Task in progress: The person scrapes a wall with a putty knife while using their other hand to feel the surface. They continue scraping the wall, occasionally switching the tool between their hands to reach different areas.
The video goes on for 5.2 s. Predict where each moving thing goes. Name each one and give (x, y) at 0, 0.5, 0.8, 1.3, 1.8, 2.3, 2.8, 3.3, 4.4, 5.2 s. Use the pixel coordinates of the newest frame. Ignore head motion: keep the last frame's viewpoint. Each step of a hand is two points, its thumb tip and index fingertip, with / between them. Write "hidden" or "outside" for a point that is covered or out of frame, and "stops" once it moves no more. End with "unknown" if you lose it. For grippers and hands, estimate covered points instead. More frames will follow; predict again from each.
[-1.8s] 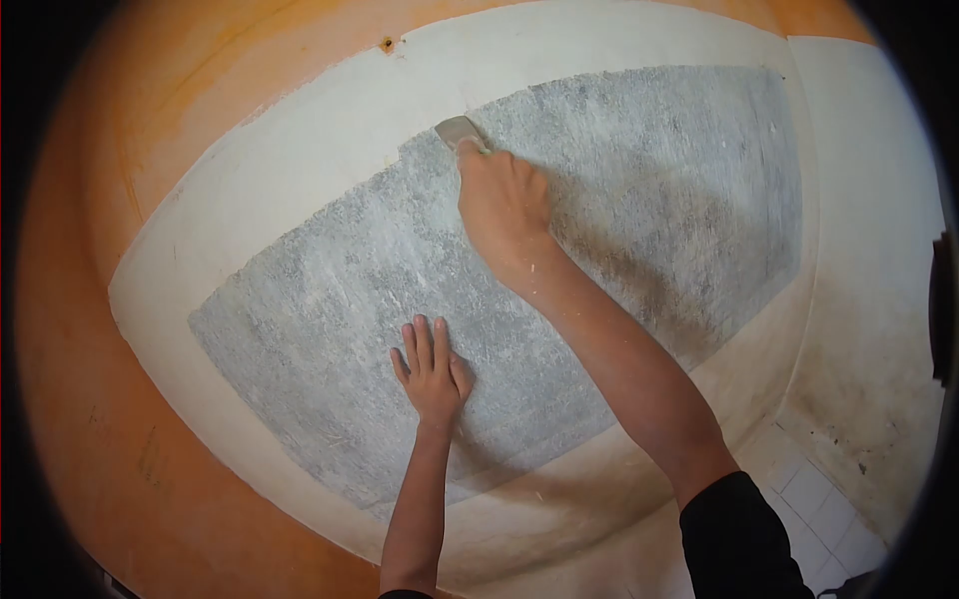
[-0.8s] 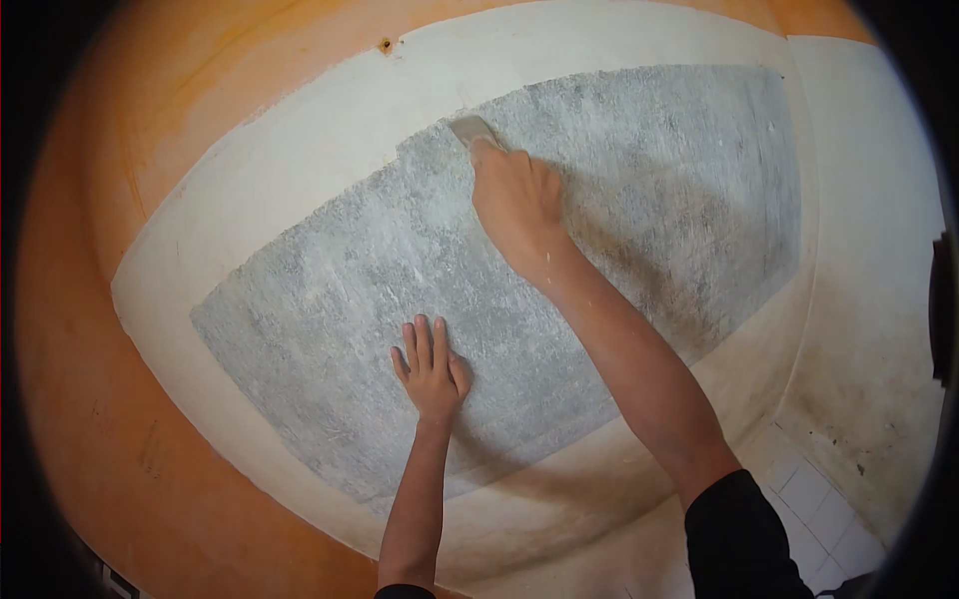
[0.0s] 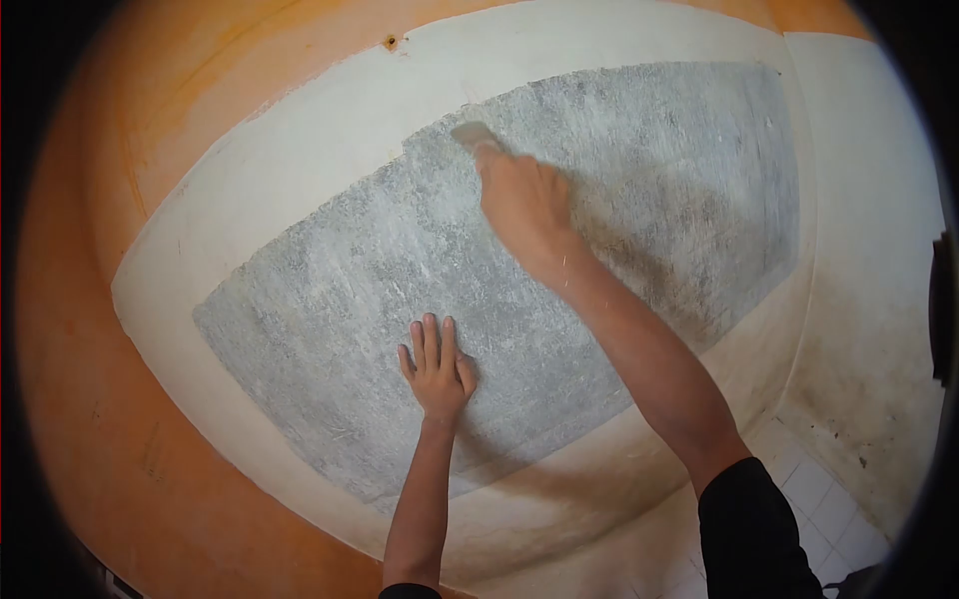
metal putty knife with green handle: (481, 144) (463, 154) (454, 147) (438, 149) (427, 149) (422, 162) (422, 164) (424, 169) (435, 193) (466, 126)
left hand: (453, 355)/(445, 321) (453, 356)/(446, 322) (453, 358)/(447, 324) (455, 361)/(449, 326) (454, 362)/(451, 328) (455, 367)/(455, 335) (456, 367)/(456, 334) (458, 368)/(457, 334) (462, 358)/(453, 324) (479, 161)/(461, 150)
right hand: (494, 166)/(493, 167) (475, 178)/(475, 171) (464, 181)/(464, 169) (449, 172)/(452, 174) (441, 177)/(442, 178) (428, 182)/(435, 180) (433, 188)/(436, 182) (438, 186)/(436, 172) (446, 224)/(441, 204) (591, 325)/(619, 278)

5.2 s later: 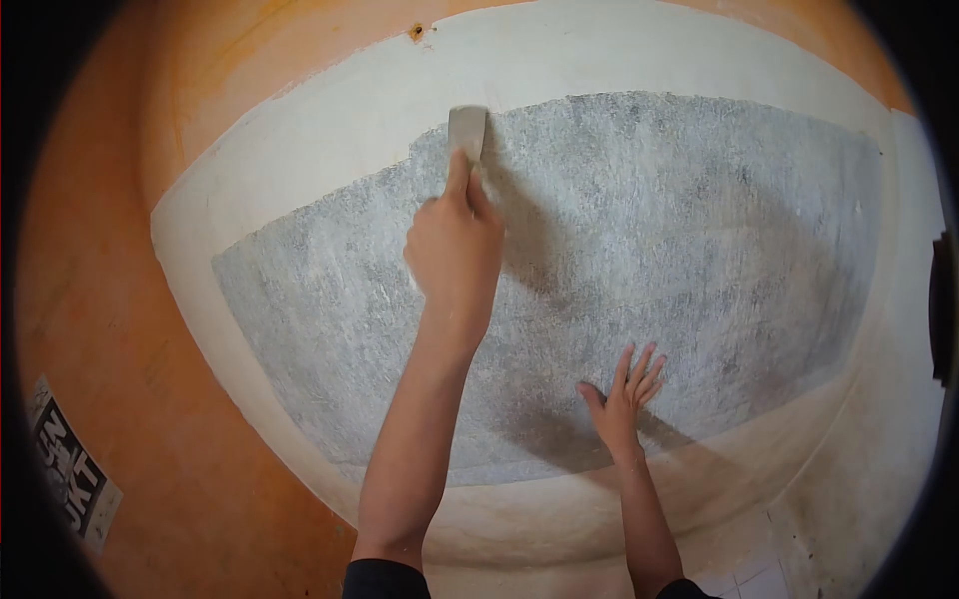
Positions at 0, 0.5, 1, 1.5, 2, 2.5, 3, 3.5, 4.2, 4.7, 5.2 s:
metal putty knife with green handle: (466, 142) (491, 162) (503, 164) (519, 149) (446, 160) (427, 169) (423, 165) (432, 162) (438, 164) (442, 161) (500, 145)
left hand: (470, 187)/(459, 169) (501, 191)/(487, 180) (514, 186)/(500, 177) (535, 176)/(521, 173) (460, 192)/(451, 185) (433, 192)/(418, 189) (431, 191)/(420, 185) (441, 186)/(427, 178) (450, 180)/(433, 179) (459, 184)/(444, 180) (519, 178)/(504, 166)
right hand: (582, 381)/(630, 341) (585, 398)/(627, 352) (584, 396)/(627, 352) (584, 401)/(624, 356) (590, 403)/(624, 358) stops

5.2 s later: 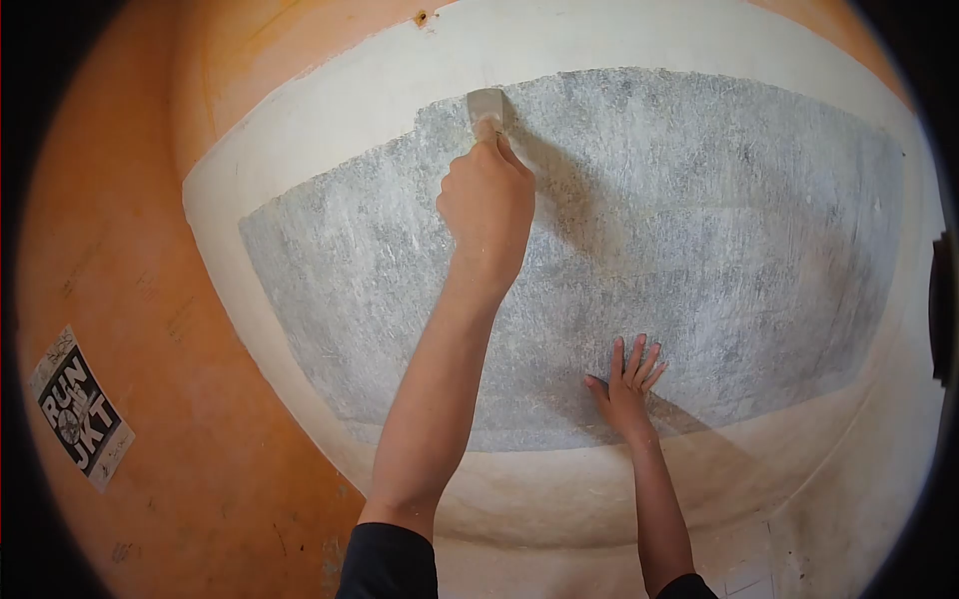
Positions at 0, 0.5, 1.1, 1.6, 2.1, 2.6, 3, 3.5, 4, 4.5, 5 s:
metal putty knife with green handle: (487, 117) (517, 110) (541, 111) (523, 106) (522, 120) (429, 180) (402, 166) (392, 151) (378, 164) (371, 180) (374, 173)
left hand: (502, 145)/(493, 136) (535, 139)/(530, 141) (561, 141)/(552, 141) (545, 137)/(534, 132) (534, 138)/(520, 124) (441, 206)/(432, 192) (398, 181)/(399, 171) (389, 175)/(387, 168) (376, 187)/(376, 178) (367, 188)/(371, 176) (365, 195)/(371, 187)

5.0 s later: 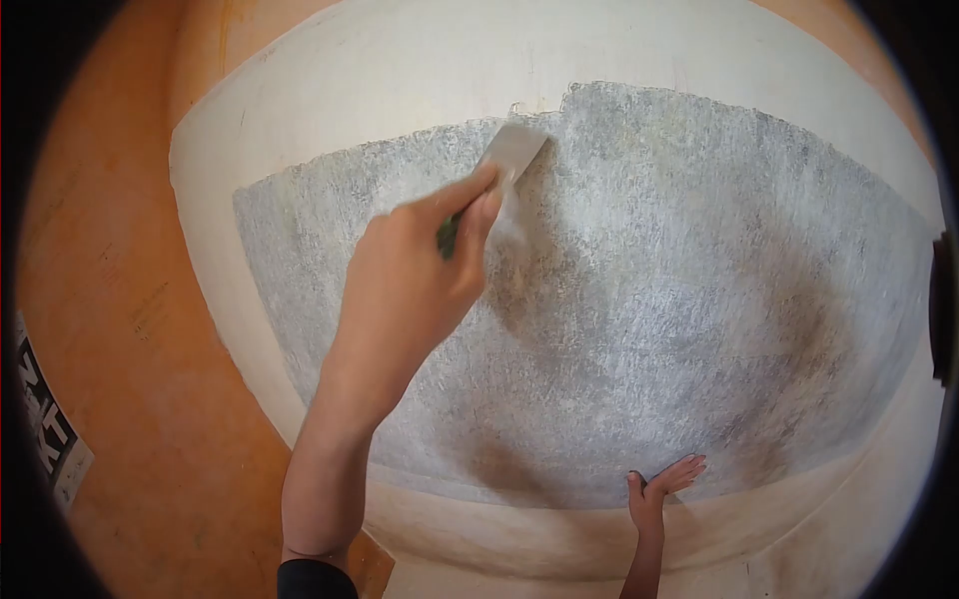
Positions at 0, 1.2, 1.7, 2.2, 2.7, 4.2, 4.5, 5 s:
metal putty knife with green handle: (505, 162) (537, 114) (521, 149) (528, 149) (522, 176) (591, 193) (580, 192) (559, 150)
left hand: (488, 197)/(487, 183) (530, 153)/(510, 138) (511, 191)/(491, 174) (518, 194)/(500, 175) (520, 191)/(506, 177) (601, 213)/(576, 193) (587, 199)/(561, 184) (570, 191)/(545, 177)

